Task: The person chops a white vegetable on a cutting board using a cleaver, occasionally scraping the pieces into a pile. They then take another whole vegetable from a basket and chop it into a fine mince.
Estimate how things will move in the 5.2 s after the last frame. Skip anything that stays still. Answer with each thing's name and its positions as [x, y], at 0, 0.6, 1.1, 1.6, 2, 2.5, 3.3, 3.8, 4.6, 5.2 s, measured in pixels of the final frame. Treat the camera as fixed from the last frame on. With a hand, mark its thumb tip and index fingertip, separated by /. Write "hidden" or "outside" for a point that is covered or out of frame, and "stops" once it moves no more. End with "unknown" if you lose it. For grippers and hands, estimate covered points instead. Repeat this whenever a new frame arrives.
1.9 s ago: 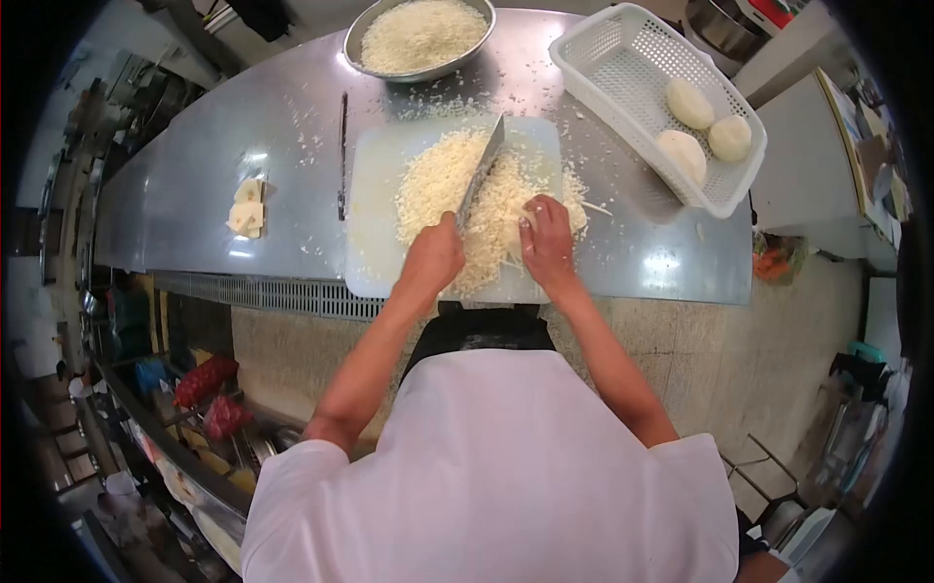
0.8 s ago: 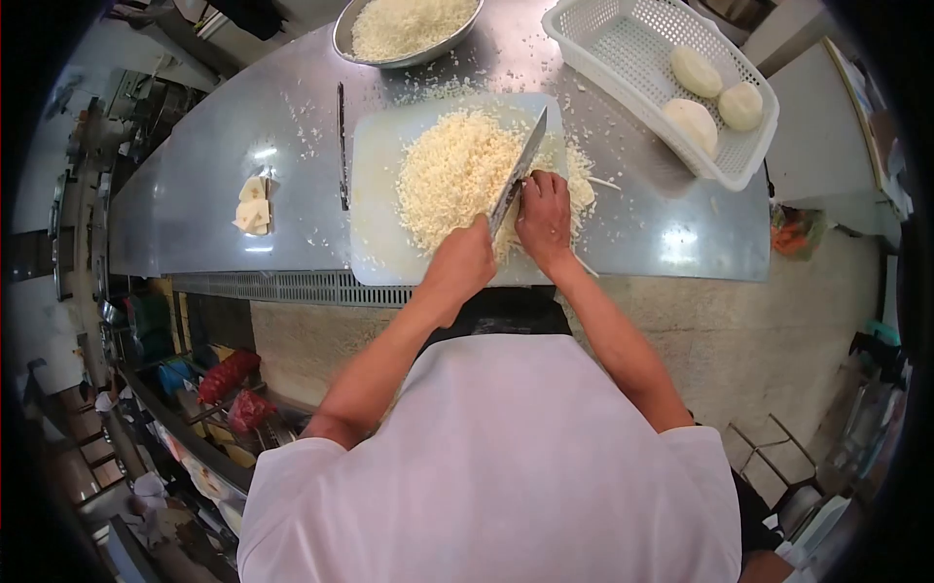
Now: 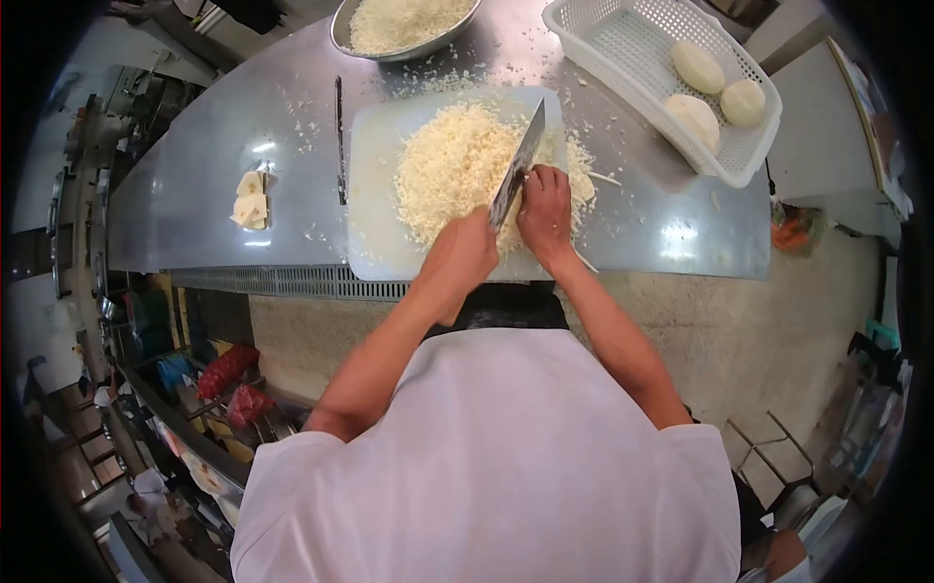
steel cleaver with wooden handle: [518, 162] [507, 153] [522, 163] [515, 172] [521, 157] [503, 156] [539, 155] [552, 156] [548, 161] [530, 156]
left hand: [492, 224]/[484, 224] [472, 224]/[468, 223] [498, 229]/[490, 227] [501, 244]/[494, 243] [506, 227]/[498, 224] [483, 223]/[476, 222] [495, 223]/[489, 218] [506, 215]/[504, 209] [513, 223]/[504, 223] [494, 217]/[489, 215]
right hand: [530, 189]/[527, 171] [534, 191]/[534, 179] [530, 205]/[522, 191] [533, 207]/[523, 191] [535, 206]/[528, 191] [523, 233]/[541, 173] [539, 190]/[541, 180] [542, 198]/[542, 184] stops

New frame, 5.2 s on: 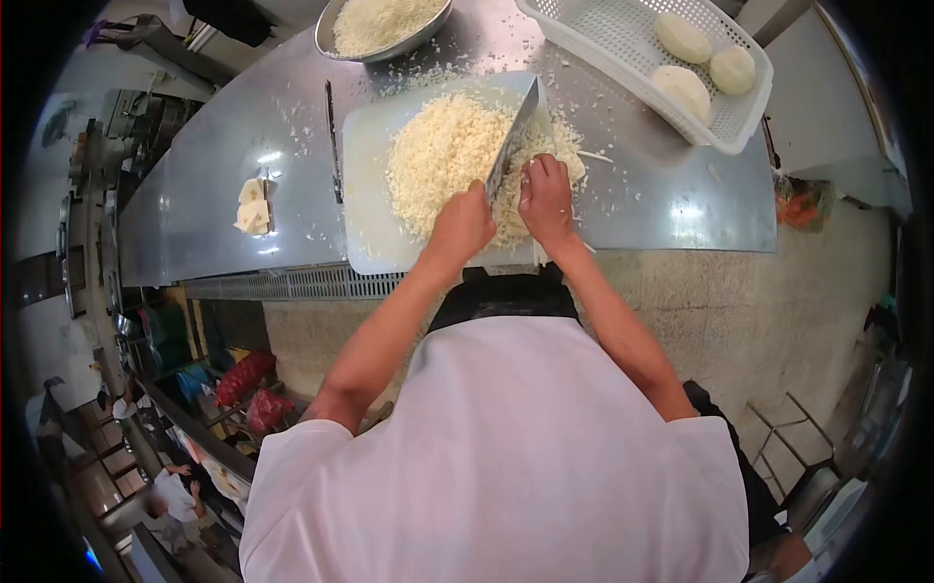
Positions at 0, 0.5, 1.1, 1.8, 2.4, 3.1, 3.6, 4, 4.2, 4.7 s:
steel cleaver with wooden handle: [512, 138] [503, 143] [524, 157] [523, 162] [473, 208] [401, 154] [351, 135] [396, 126] [343, 171] [367, 154]
bundle of white vegetable strips: [521, 203] [524, 208] [518, 218] [522, 222] [523, 220] [503, 198] [491, 210] stops
pile of minced white vegetable: [450, 159] [450, 159] [450, 159] [450, 159] [419, 171] [399, 181] [381, 187] [391, 201] [416, 183] [396, 185]
left hand: [481, 202]/[476, 201] [469, 214]/[466, 211] [485, 231]/[483, 227] [495, 227]/[487, 226] [443, 271]/[435, 270] [373, 221]/[370, 211] [335, 200]/[332, 193] [362, 180]/[364, 170] [332, 229]/[329, 223] [378, 215]/[376, 217]
right hand: [532, 177]/[530, 163] [515, 228]/[527, 176] [529, 196]/[526, 183] [529, 196]/[527, 180] [533, 208]/[530, 190] [500, 217]/[479, 180] [484, 103]/[484, 77] [412, 144]/[401, 135] [451, 91]/[445, 84] [405, 150]/[394, 140]

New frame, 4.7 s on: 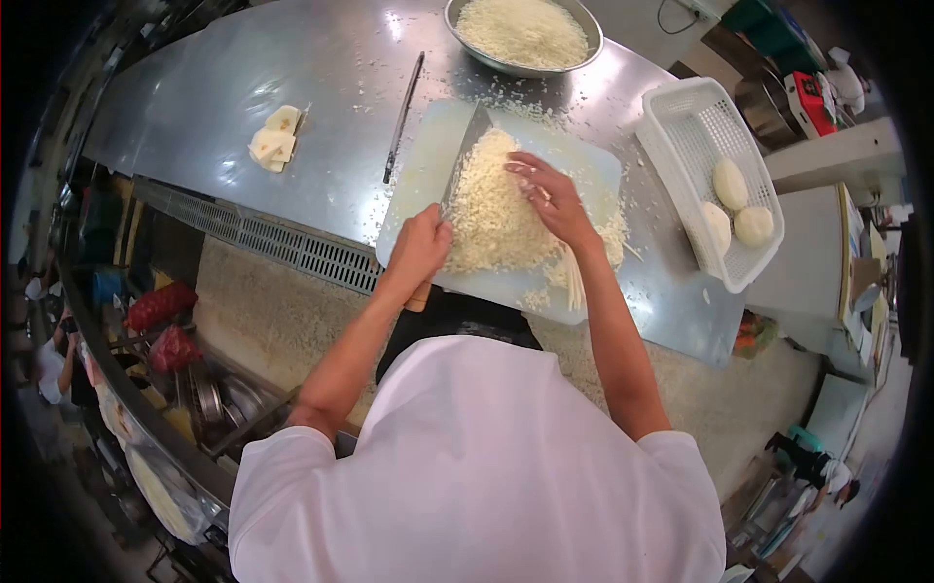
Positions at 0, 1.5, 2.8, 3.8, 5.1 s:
steel cleaver with wooden handle: [466, 156] [592, 231] [601, 227] [587, 216] [607, 237]
bundle of white vegetable strips: [568, 273] [568, 273] [574, 279] [592, 280] [582, 280]
pile of minced white vegetable: [499, 208] [522, 209] stops
left hand: [448, 222]/[441, 221] [536, 286]/[535, 275] [555, 277]/[549, 269] [537, 267]/[533, 260] [555, 276]/[552, 271]
right hand: [522, 181]/[512, 164] [577, 256]/[581, 246] [578, 260]/[581, 247] [570, 275]/[597, 248] [583, 267]/[587, 255]

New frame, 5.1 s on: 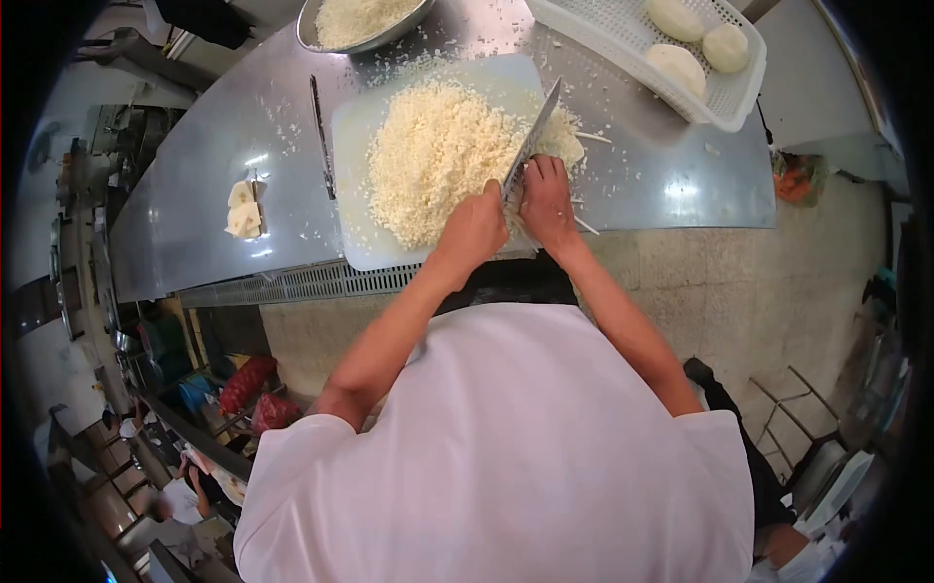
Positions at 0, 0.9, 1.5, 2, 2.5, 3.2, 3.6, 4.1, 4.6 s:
steel cleaver with wooden handle: [531, 138] [526, 138] [441, 205] [389, 138] [337, 105] [326, 232] [370, 135] [472, 123] [481, 131]
bundle of white vegetable strips: [522, 197] [526, 205] [524, 205] [495, 164] [487, 166] [491, 175] [487, 180] [493, 185] [491, 187]
pile of minced white vegetable: [441, 157] [441, 157] [411, 152] [410, 153] [406, 158] [411, 167] [431, 143] stops
left hand: [496, 207]/[491, 203] [499, 207]/[492, 202] [395, 247]/[391, 244] [358, 193]/[352, 185] [317, 164]/[313, 154] [342, 267]/[345, 262] [375, 212]/[370, 214] [445, 191]/[442, 189] [462, 201]/[455, 204]
right hand: [531, 181]/[527, 167] [535, 183]/[529, 168] [527, 222]/[519, 171] [502, 174]/[485, 144] [482, 189]/[481, 147] [496, 190]/[489, 151] [489, 192]/[484, 158] [495, 174]/[489, 165] [499, 179]/[487, 165]

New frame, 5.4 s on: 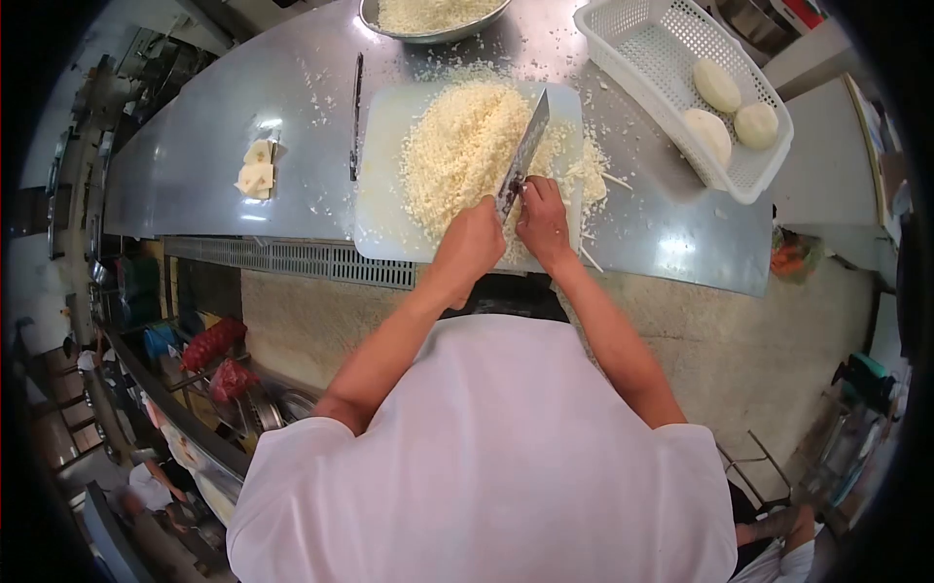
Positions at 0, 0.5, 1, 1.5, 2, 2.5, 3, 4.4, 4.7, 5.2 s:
steel cleaver with wooden handle: [524, 153] [528, 152] [536, 146] [518, 148] [530, 151] [557, 157] [563, 154] [578, 167] [559, 165] [572, 179]
bundle of white vegetable strips: [520, 207] [524, 209] [529, 214] [541, 214] [541, 216] [538, 218] [540, 220] [557, 232] stops
left hand: [497, 213]/[490, 213] [505, 209]/[497, 210] [508, 199]/[502, 200] [493, 207]/[485, 205] [493, 213]/[485, 209] [517, 212]/[510, 208] [524, 214]/[518, 213] [539, 225]/[531, 225] [519, 217]/[509, 216] [523, 233]/[516, 230]
right hand: [530, 203]/[523, 187] [534, 204]/[527, 187] [538, 204]/[534, 189] [533, 224]/[540, 194] [539, 220]/[543, 199] [547, 214]/[542, 202] [550, 217]/[546, 204] [565, 230]/[560, 219] [558, 240]/[561, 219] [563, 233]/[560, 222]

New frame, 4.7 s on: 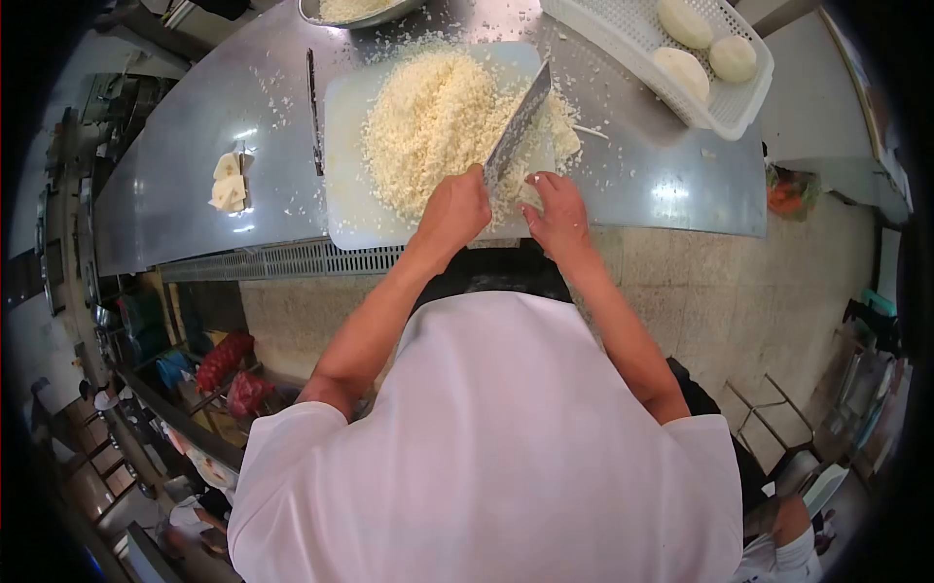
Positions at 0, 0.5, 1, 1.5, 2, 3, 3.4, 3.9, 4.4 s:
steel cleaver with wooden handle: [520, 122] [536, 135] [549, 142] [549, 138] [537, 133] [525, 131] [532, 126] [550, 128] [561, 141]
left hand: [486, 184]/[476, 184] [492, 199]/[485, 197] [498, 197]/[492, 194] [505, 191]/[497, 189] [493, 194]/[484, 193] [484, 197]/[477, 198] [495, 188]/[486, 191] [510, 192]/[501, 192] [517, 203]/[509, 202]
right hand: [533, 201]/[533, 179] [537, 194]/[532, 182] [539, 192]/[534, 187] [542, 199]/[537, 192] [535, 188]/[530, 185] [551, 205]/[542, 196] [536, 190]/[526, 183] [555, 190]/[549, 182] [583, 174]/[579, 164]

